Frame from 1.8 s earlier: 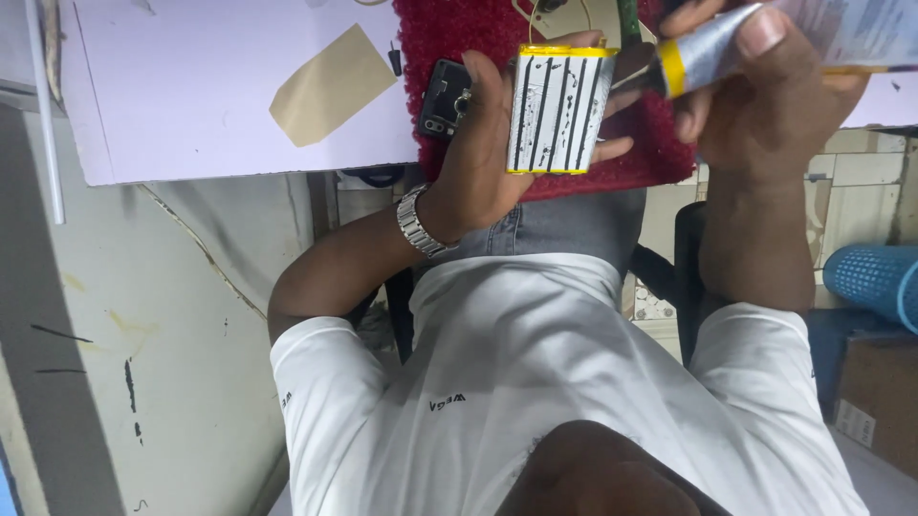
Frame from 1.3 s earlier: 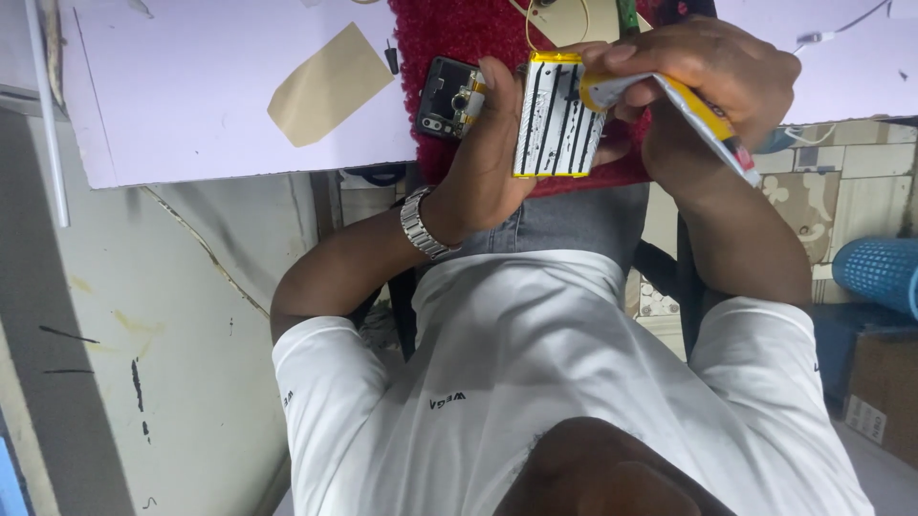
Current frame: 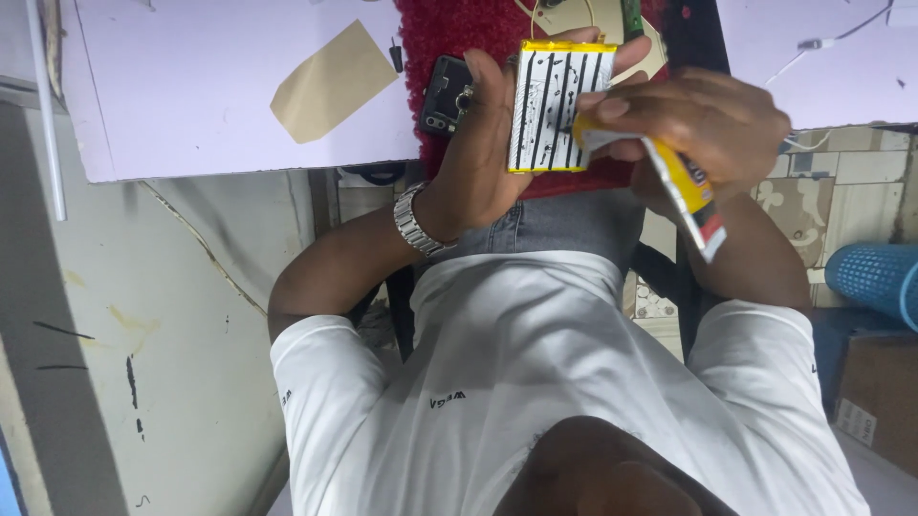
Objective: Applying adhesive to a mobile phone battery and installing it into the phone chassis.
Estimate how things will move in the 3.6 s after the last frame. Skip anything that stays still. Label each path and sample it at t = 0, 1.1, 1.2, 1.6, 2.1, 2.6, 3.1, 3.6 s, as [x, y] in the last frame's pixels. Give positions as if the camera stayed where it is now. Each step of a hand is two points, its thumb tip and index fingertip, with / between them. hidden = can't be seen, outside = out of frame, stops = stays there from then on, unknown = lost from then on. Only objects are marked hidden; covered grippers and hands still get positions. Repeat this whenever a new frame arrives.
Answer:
yellow-edged phone battery: [558, 106] [562, 112] [560, 114] [553, 106] [543, 90] [538, 87] [555, 91] [579, 139]
yellow adhesive tube: [667, 162] [735, 106] [715, 114] [694, 148] [673, 180] [672, 190] [654, 176] [664, 151]
left hand: [471, 57]/[601, 30] [476, 67]/[605, 37] [472, 70]/[600, 40] [458, 61]/[594, 31] [442, 48]/[605, 10] [434, 48]/[595, 9] [456, 63]/[615, 17] [498, 88]/[607, 64]
right hand: [623, 166]/[608, 115] [703, 98]/[679, 55] [670, 93]/[670, 62] [651, 133]/[645, 80] [629, 159]/[612, 120] [609, 145]/[606, 125] [606, 163]/[591, 119] [630, 129]/[612, 85]

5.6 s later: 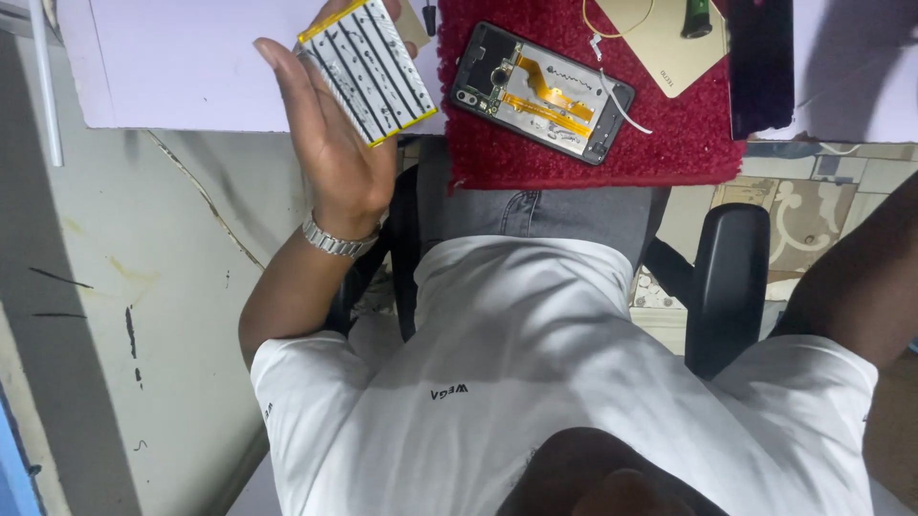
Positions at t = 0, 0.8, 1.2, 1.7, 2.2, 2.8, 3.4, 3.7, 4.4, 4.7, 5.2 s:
yellow-edged phone battery: [367, 73] [583, 99] [619, 99] [640, 61] [731, 61] [546, 88] [560, 88] [703, 96] [604, 105] [564, 109] [551, 96]
left hand: [264, 62]/outside [476, 126]/outside [422, 155]/[375, 74] [464, 169]/[394, 98] [462, 165]/[408, 91] [473, 168]/[435, 95] [472, 175]/[452, 115] [512, 222]/[506, 158] [491, 205]/[472, 134] [491, 186]/[452, 121] [486, 186]/[458, 120]
right hand: [814, 56]/[798, 67] [671, 89]/[574, 68] [630, 169]/[651, 82] [616, 110]/[643, 43] [751, 109]/[743, 45] [540, 133]/[534, 88] [555, 133]/[556, 77] [744, 123]/[708, 74] unknown

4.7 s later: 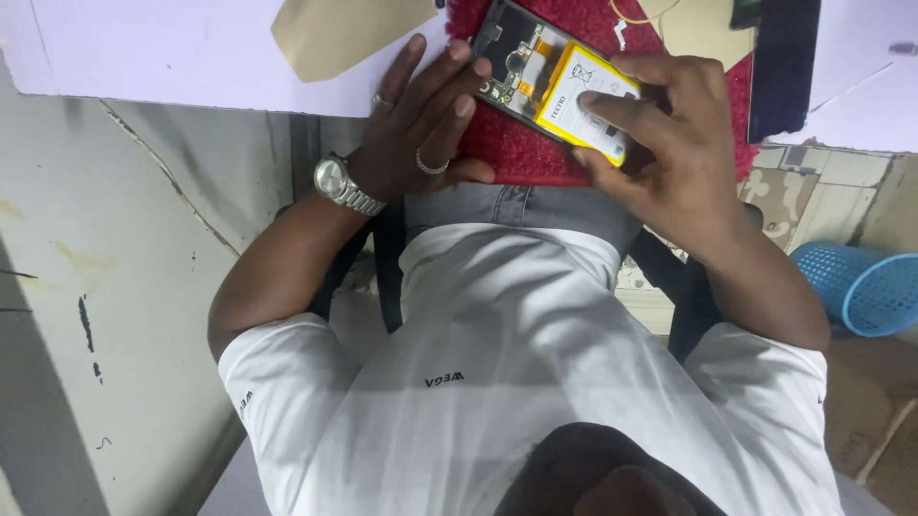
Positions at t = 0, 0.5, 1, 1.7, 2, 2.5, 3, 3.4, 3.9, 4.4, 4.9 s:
yellow-edged phone battery: [590, 102] [576, 86] [572, 86] [568, 88] [567, 87] [567, 89] [565, 87] [571, 80] stops
left hand: [501, 179]/[469, 109] [498, 180]/[477, 109] [497, 183]/[476, 108] [499, 181]/[478, 108] [499, 181]/[478, 110] [500, 177]/[475, 110] [498, 178]/[474, 111] [499, 183]/[479, 109] [502, 181]/[479, 108] [503, 182]/[478, 108] [566, 223]/[571, 124]
right hand: [573, 142]/[592, 98] [564, 122]/[571, 82] [557, 125]/[566, 84] [554, 125]/[561, 89] [554, 125]/[559, 87] [553, 132]/[559, 91] [550, 137]/[556, 92] [672, 115]/[649, 84] [586, 178]/[614, 140] [595, 160]/[606, 142] [576, 190]/[601, 111]

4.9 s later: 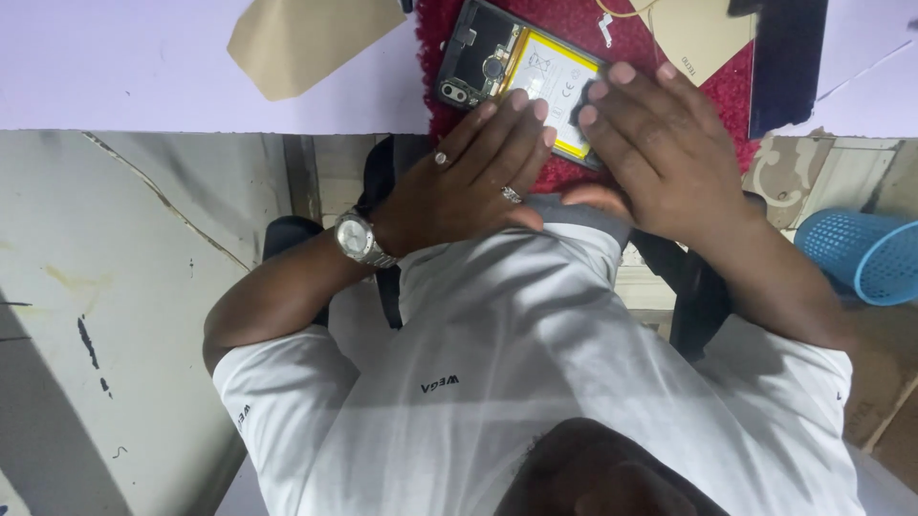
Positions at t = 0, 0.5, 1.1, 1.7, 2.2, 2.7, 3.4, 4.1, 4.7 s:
left hand: [550, 239]/[552, 134] [533, 163]/[549, 123] [541, 155]/[544, 133] [540, 185]/[552, 162] [546, 174]/[549, 178] [537, 170]/[548, 166] [539, 170]/[551, 166] [538, 174]/[552, 163] [546, 174]/[553, 161]
right hand: [561, 200]/[584, 118] [545, 207]/[570, 111] [560, 91]/[543, 72] [656, 113]/[609, 80] [601, 132]/[577, 119] [523, 109]/[512, 99] [503, 107]/[502, 103] [505, 110]/[495, 97] [498, 111]/[489, 96]

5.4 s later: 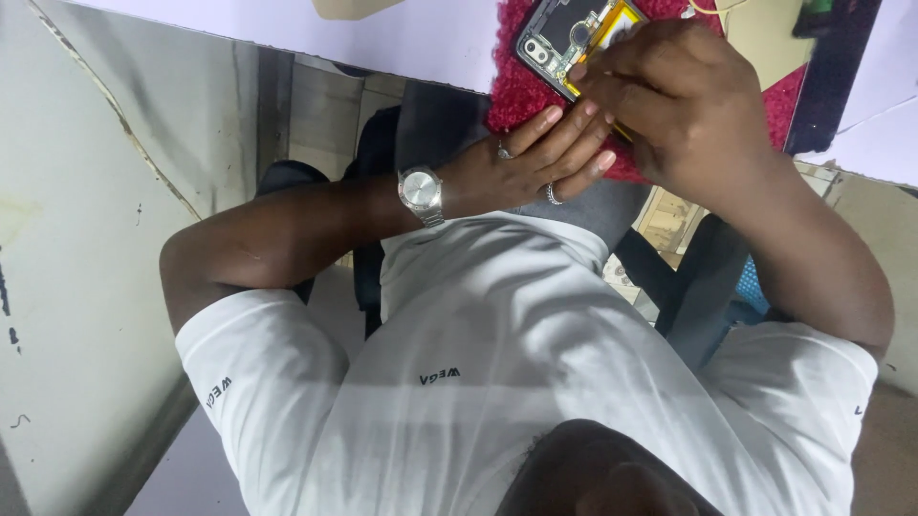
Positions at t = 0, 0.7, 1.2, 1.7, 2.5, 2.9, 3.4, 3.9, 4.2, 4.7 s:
small metal connector bracket: hidden hidden hidden hidden [674, 96] [682, 116] [582, 108] [562, 111] stops
left hand: [586, 165]/[610, 153] [590, 164]/[606, 153] [582, 213]/[601, 206] [551, 157]/[553, 155] [547, 112]/outside [548, 117]/outside [539, 149]/outside [532, 148]/[563, 6] [537, 146]/[561, 8] [533, 152]/[560, 10]

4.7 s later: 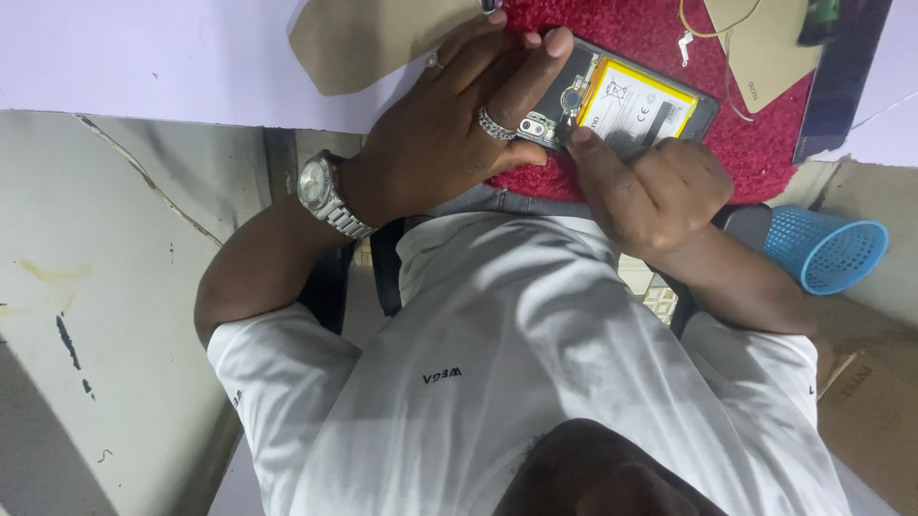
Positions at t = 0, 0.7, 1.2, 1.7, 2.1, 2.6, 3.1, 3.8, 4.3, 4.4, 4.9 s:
small metal connector bracket: [568, 130] [608, 162] [624, 146] [591, 136] [597, 135] [607, 137] [565, 132] [563, 124] [566, 127] [568, 127] hidden
left hand: [543, 166]/[561, 42] [616, 183]/[634, 81] [611, 137]/[601, 93] [585, 144]/[570, 108] [590, 147]/[583, 138] [551, 76]/[557, 22] [532, 62]/[547, 31] [543, 67]/[549, 37] [539, 71]/[554, 37] stops
right hand: [574, 136]/[587, 136] [610, 170]/[612, 165] [628, 138]/[617, 135] [597, 136]/[594, 114] [600, 128]/[605, 114] [611, 114]/[616, 128] [570, 136]/[582, 141] [576, 139]/[577, 133] [589, 135]/[573, 127] [597, 131]/[575, 125] [597, 133]/[577, 125]

